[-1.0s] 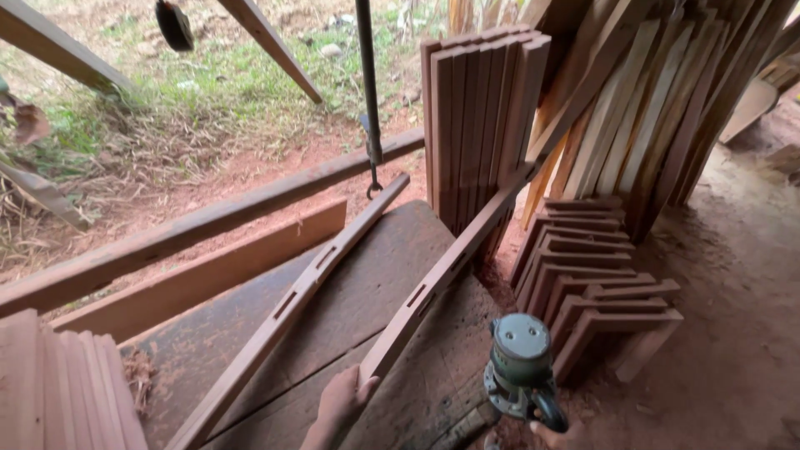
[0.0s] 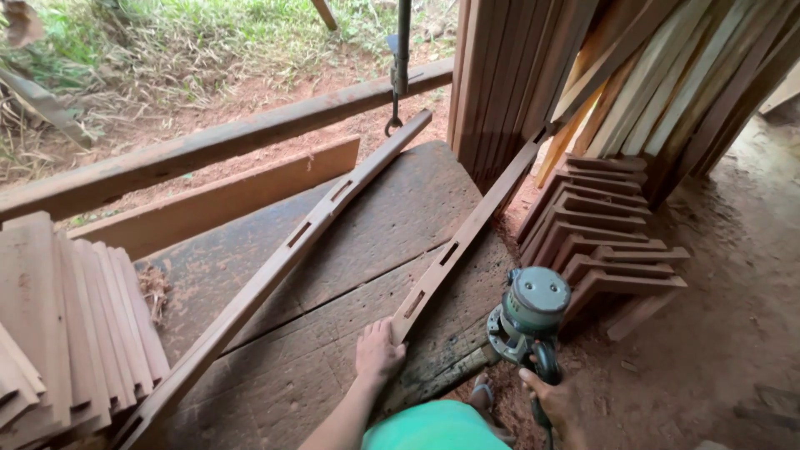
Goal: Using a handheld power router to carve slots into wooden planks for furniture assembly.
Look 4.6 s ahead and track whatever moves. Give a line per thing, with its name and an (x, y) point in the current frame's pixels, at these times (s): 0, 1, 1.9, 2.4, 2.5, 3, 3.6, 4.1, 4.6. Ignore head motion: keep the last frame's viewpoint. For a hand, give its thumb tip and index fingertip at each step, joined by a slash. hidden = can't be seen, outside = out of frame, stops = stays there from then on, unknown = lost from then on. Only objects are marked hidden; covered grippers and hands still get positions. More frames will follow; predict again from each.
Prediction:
green handheld power router: (529, 319) (526, 339) (497, 341) (476, 338) (469, 336) (458, 332) (447, 346) stops
long curved slotted wooden plank: (428, 285) (411, 349) (423, 342) (412, 343) (406, 344) (396, 346) (386, 348) stops
left hand: (401, 345)/(391, 321) (391, 394)/(380, 370) (402, 369)/(392, 370) (397, 365)/(395, 359) (395, 363)/(395, 361) (409, 362)/(389, 360) (397, 362)/(386, 354) stops
right hand: (525, 369)/(529, 364) (519, 386)/(518, 385) (487, 415)/(495, 399) (456, 403)/(460, 393) (450, 402)/(455, 394) (442, 398)/(445, 388) (424, 412)/(430, 400) stops

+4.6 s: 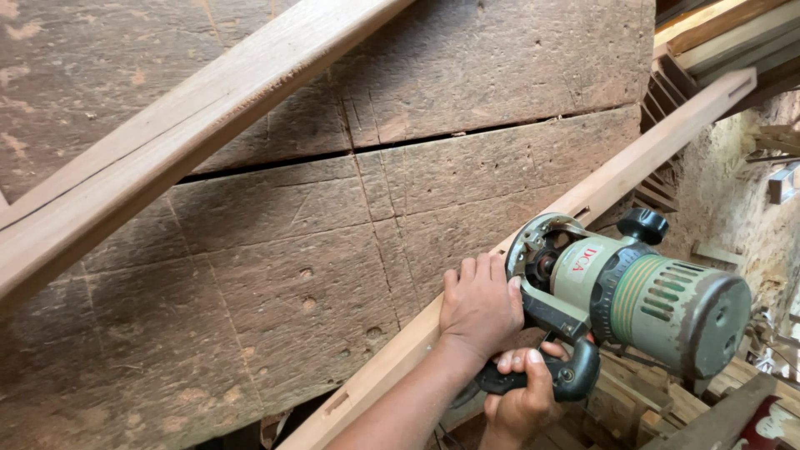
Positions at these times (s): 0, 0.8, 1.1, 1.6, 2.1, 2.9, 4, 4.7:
green handheld power router: (621, 294) (665, 274) (677, 264) (698, 244) (728, 228) (760, 217) (795, 215) (768, 230)
long curved slotted wooden plank: (502, 252) (535, 250) (544, 245) (557, 243) (565, 243) (561, 248) (540, 254) (537, 254)
left hand: (516, 280)/(499, 258) (506, 281)/(501, 258) (508, 279)/(504, 256) (511, 282)/(514, 250) (507, 285)/(515, 251) (504, 288)/(519, 251) (488, 299)/(505, 254) (481, 297)/(497, 253)
right hand: (536, 358)/(548, 346) (587, 325)/(598, 320) (602, 319)/(613, 316) (636, 301)/(644, 299) (662, 283)/(666, 280) (694, 261)/(699, 261) (740, 260)/(743, 258) (688, 260)/(698, 256)

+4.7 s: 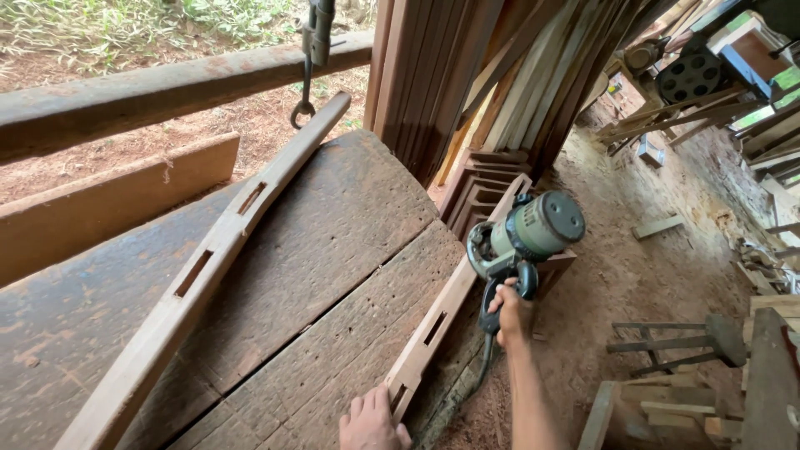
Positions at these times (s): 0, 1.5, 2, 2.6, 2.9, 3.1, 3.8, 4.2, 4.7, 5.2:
green handheld power router: (522, 240) (525, 318) (518, 285) (516, 258) (521, 248) (522, 244) (524, 234) (527, 237) (512, 335) (479, 360)
long curved slotted wooden plank: (412, 360) (370, 447) outside outside outside outside outside outside (356, 438) (393, 382)
left hand: (396, 428)/(383, 385) (404, 400)/(392, 384) (406, 403)/(391, 374) (406, 401)/(393, 372) (406, 399)/(393, 371) (407, 400)/(393, 372) (409, 411)/(397, 373) (406, 403)/(393, 372) (398, 399)/(396, 376) (398, 406)/(385, 381)
right hand: (502, 289)/(505, 281) (514, 396)/(516, 385) (504, 349)/(508, 340) (504, 310)/(508, 304) (511, 300)/(515, 295) (513, 296)/(517, 291) (516, 284)/(520, 279) (517, 286)/(522, 280) (496, 402)/(494, 395) (487, 423)/(486, 421)

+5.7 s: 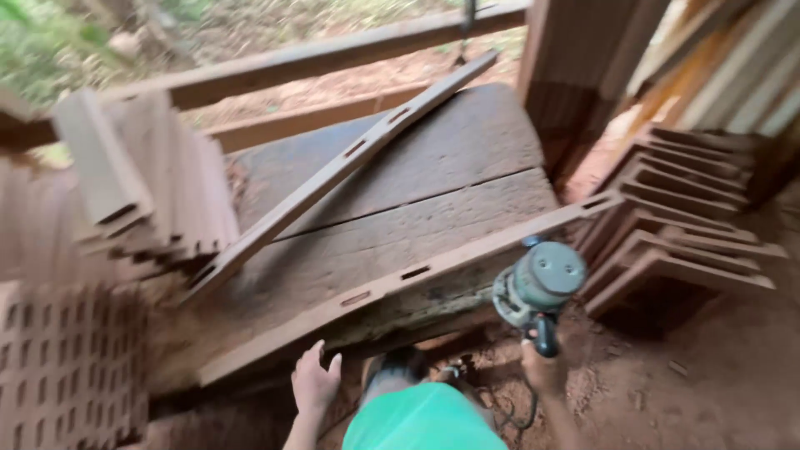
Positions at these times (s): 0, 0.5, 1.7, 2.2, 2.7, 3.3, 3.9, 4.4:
long curved slotted wooden plank: (385, 285) (380, 294) (305, 214) (212, 34) (493, 215) (441, 257) (419, 278) (417, 290)
left hand: (339, 362)/(323, 348) (328, 322)/(351, 335) (316, 219)/(315, 230) (246, 105)/(139, 4) (478, 247)/(467, 227) (469, 252)/(453, 248) (417, 288)/(415, 258) (449, 278)/(443, 256)

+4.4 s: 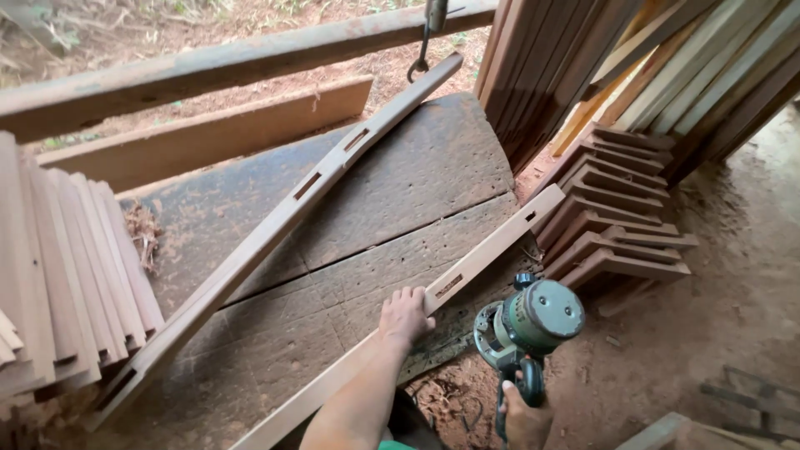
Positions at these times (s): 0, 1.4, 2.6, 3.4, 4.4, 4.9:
green handheld power router: (529, 325) (496, 268) (482, 273) (495, 254) (534, 212) (546, 197)
long curved slotted wooden plank: (394, 328) (378, 332) (385, 334) (389, 331) stops
left hand: (428, 313)/(418, 289) (443, 278)/(421, 281) (435, 279)/(428, 271) (441, 292)/(425, 281) (430, 289)/(425, 272) (431, 290)/(425, 270)
right hand: (509, 381)/(512, 373) (472, 321)/(474, 318) (450, 322)/(459, 313) (472, 301)/(480, 297) (518, 257)/(523, 255) (531, 237)/(535, 237)

